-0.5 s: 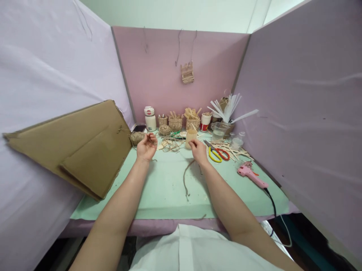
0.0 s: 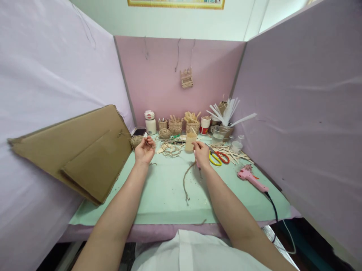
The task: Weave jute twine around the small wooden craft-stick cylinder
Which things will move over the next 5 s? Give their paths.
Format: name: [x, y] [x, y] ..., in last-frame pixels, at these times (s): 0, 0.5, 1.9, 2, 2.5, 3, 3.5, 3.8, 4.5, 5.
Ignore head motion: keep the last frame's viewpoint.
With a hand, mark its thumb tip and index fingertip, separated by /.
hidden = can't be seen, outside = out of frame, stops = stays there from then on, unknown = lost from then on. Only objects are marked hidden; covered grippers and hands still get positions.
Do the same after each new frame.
thin jute twine strand: [173, 145] [173, 144] [184, 145] [185, 145] [182, 149] [180, 151] [180, 152] [179, 150] [180, 152] [179, 154]
left hand: [145, 138]/[145, 138] [145, 138]/[145, 139] [164, 142]/[166, 145] [163, 141]/[164, 145] [178, 149]/[179, 155] [179, 152]/[178, 152] [180, 154]/[179, 155] stops
right hand: [194, 142]/[192, 145] [197, 140]/[193, 141] [212, 135]/[212, 137] [216, 135]/[217, 137] [187, 147]/[186, 146] [182, 150]/[181, 151] [181, 151]/[180, 153] [183, 149]/[182, 149] [181, 153]/[181, 154] [181, 156]/[181, 157]

